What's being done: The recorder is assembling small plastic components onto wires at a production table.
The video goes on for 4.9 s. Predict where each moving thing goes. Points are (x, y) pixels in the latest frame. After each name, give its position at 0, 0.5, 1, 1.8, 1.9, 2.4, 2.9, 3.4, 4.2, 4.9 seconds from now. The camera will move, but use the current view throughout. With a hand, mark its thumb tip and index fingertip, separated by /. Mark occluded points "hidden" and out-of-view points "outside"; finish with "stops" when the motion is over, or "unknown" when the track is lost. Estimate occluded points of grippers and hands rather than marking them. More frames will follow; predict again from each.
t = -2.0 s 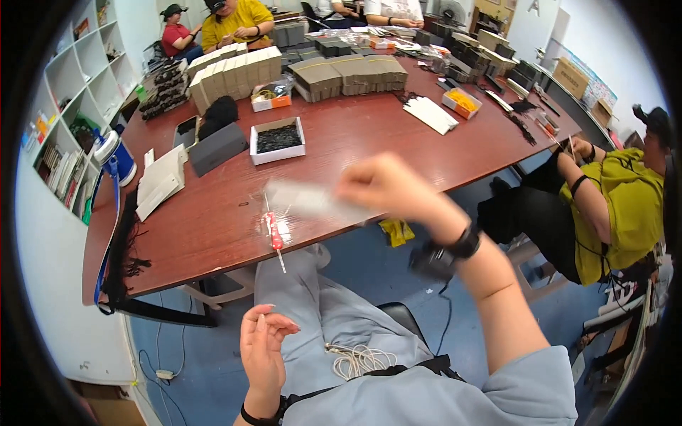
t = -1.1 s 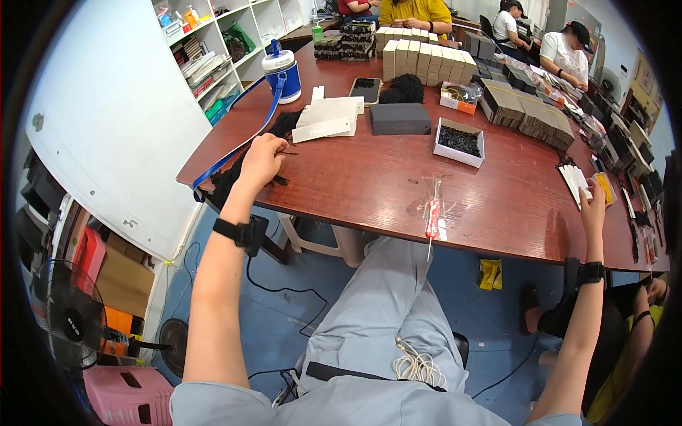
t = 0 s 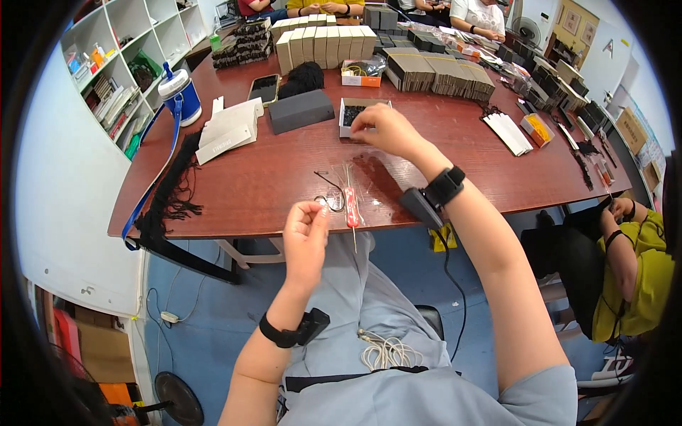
short black cord: (335, 190) (335, 191) (340, 192) (339, 193) (335, 195) (331, 217) (347, 254) (361, 261) (360, 269) (376, 256)
small black plastic fastener: (351, 135) (364, 168) (357, 206) (347, 224) hidden hidden hidden hidden hidden hidden
left hand: (323, 206)/(322, 207) (331, 208)/(330, 210) (351, 217)/(348, 215) (342, 222)/(344, 217) (324, 221)/(330, 219) (297, 220)/(307, 218) (327, 253)/(340, 256) (347, 262)/(356, 269) (347, 262)/(356, 269) (368, 281)/(371, 269)
right hand: (360, 135)/(360, 131) (367, 167)/(365, 165) (367, 205)/(374, 190) (356, 229)/(360, 209) (351, 219)/(353, 203) (336, 207)/(340, 203) (373, 256)/(356, 235) (369, 253)/(358, 247) (374, 260)/(364, 242) (407, 240)/(398, 252)

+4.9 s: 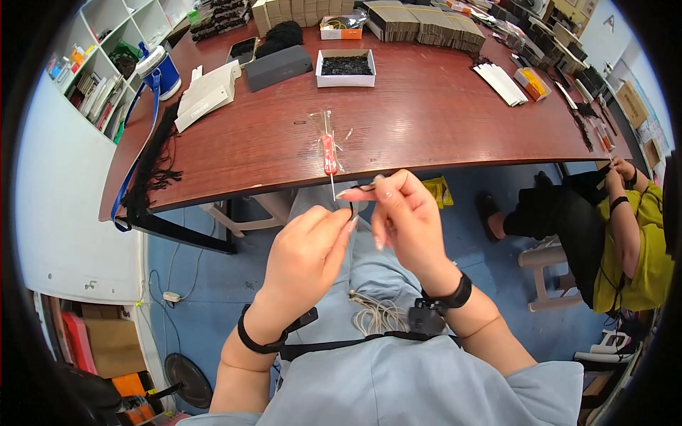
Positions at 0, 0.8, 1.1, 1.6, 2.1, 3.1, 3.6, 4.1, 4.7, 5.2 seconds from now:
short black cord: (354, 200) (370, 233) (368, 238) (370, 231) (358, 238) (355, 211) (339, 211) (350, 210) (332, 214) (345, 220)
left hand: (347, 229)/(350, 215) (358, 234)/(367, 224) (360, 249)/(366, 242) (358, 231)/(362, 231) (355, 234)/(353, 243) (342, 218)/(342, 209) (331, 216)/(331, 209) (339, 223)/(336, 214) (320, 219)/(321, 207) (333, 223)/(332, 215)
right hand: (387, 182)/(379, 196) (374, 209)/(372, 216) (371, 210)/(367, 218) (370, 207)/(368, 215) (369, 209)/(365, 215) (390, 188)/(373, 186) (382, 194)/(371, 186) (366, 221)/(369, 207) (359, 247)/(348, 225) (365, 222)/(359, 212)

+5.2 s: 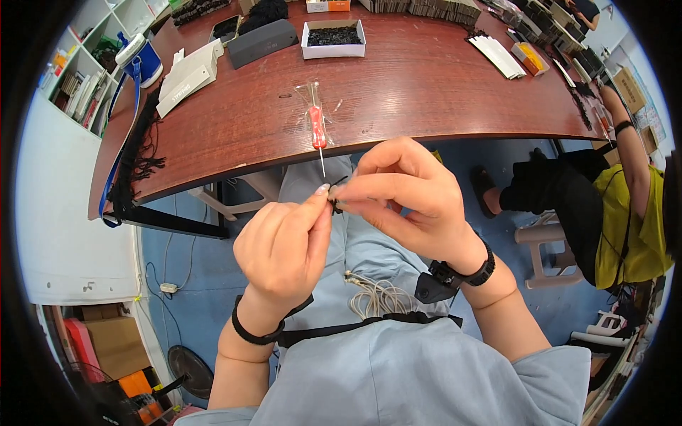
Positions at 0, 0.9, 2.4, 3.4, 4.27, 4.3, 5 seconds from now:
short black cord: (335, 199) (351, 204) (330, 238) (368, 213) (361, 196) (361, 196) (368, 204)
left hand: (322, 203)/(320, 194) (335, 214)/(338, 200) (348, 223)/(358, 207) (337, 231)/(339, 217) (346, 210)/(357, 198) (345, 210)/(356, 198) (356, 221)/(364, 205)
right hand: (357, 200)/(350, 189) (361, 194)/(348, 188) (360, 227)/(358, 221) (382, 223)/(382, 207) (377, 209)/(369, 174) (379, 207)/(371, 168) (383, 203)/(382, 193)

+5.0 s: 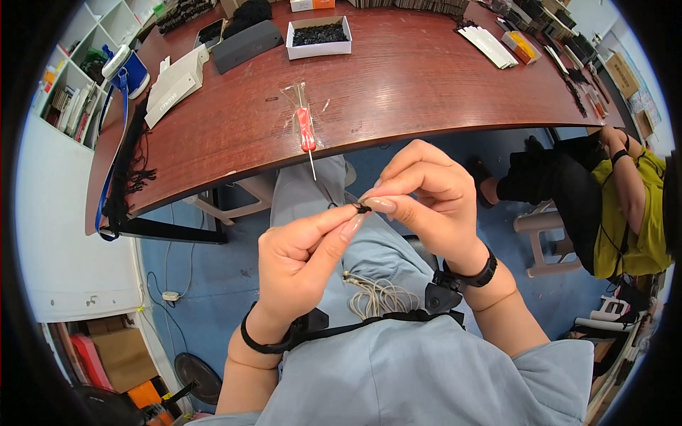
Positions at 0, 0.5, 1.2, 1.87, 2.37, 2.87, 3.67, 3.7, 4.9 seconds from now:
short black cord: (359, 209) (361, 218) (362, 216) (358, 231) (352, 227) (352, 226) (356, 246) (354, 246) (361, 209)
left hand: (348, 226)/(355, 209) (348, 231)/(357, 216) (342, 229)/(352, 215) (335, 231)/(341, 230) (332, 233)/(338, 235) (334, 232)/(343, 231) (328, 251)/(326, 251) (325, 254)/(323, 253) (178, 101)/(170, 87)
right hand: (374, 207)/(373, 197) (367, 246)/(347, 203) (378, 218)/(370, 203) (382, 232)/(379, 220) (388, 227)/(373, 198) (383, 225)/(380, 213) (379, 248)/(381, 236) (379, 251)/(382, 241) (366, 215)/(358, 231)

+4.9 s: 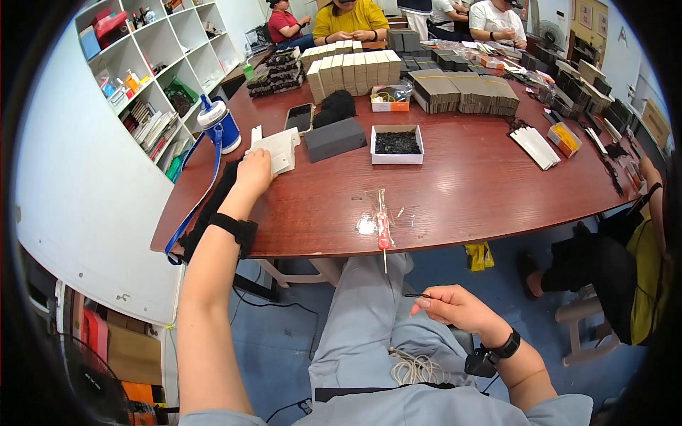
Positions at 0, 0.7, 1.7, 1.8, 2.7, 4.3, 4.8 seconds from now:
short black cord: (418, 296) (433, 294) (441, 289) (437, 292) (436, 291) hidden hidden
white paper tag with punched hole: (273, 158) (346, 145) (333, 141) (331, 141) (336, 147) stops
left hand: (272, 171)/(266, 156) (336, 154)/(335, 144) (326, 151)/(323, 145) (326, 152)/(323, 145) (331, 147)/(343, 130) (332, 141)/(356, 135) (331, 143)/(354, 132)
right hand: (421, 301)/(412, 313) (436, 300)/(425, 309) stops

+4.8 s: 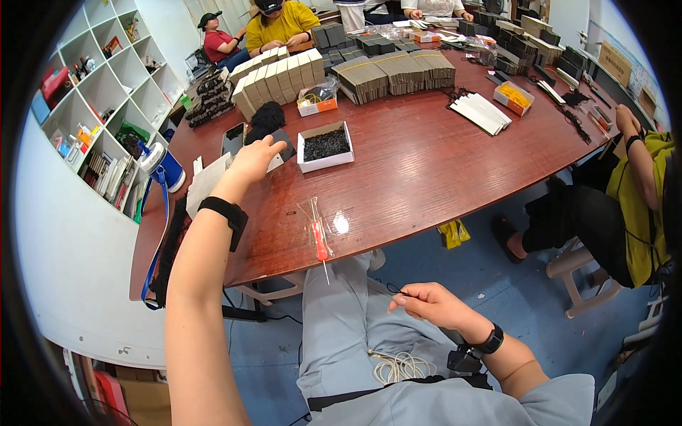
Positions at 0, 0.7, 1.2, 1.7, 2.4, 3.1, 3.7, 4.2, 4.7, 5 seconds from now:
short black cord: hidden (396, 289) (395, 290) (395, 294) (381, 300) (373, 304) (351, 289) (351, 285) (350, 281) (348, 273)
white paper tag with punched hole: (269, 165) (266, 166) (265, 167) (256, 183) (298, 273) (339, 292) (340, 289) (343, 289) (340, 292) (341, 283)
dark gray paper tag: (278, 141) (271, 144) (268, 145) (269, 150) hidden hidden hidden hidden hidden (338, 274)
left hand: (261, 161)/(281, 145) (263, 173)/(266, 154) (263, 172)/(263, 154) (261, 175)/(255, 168) (310, 281)/(315, 272) (338, 299)/(351, 292) (337, 305)/(343, 290) (337, 299)/(346, 285) (336, 296)/(348, 286) (338, 286)/(345, 274)

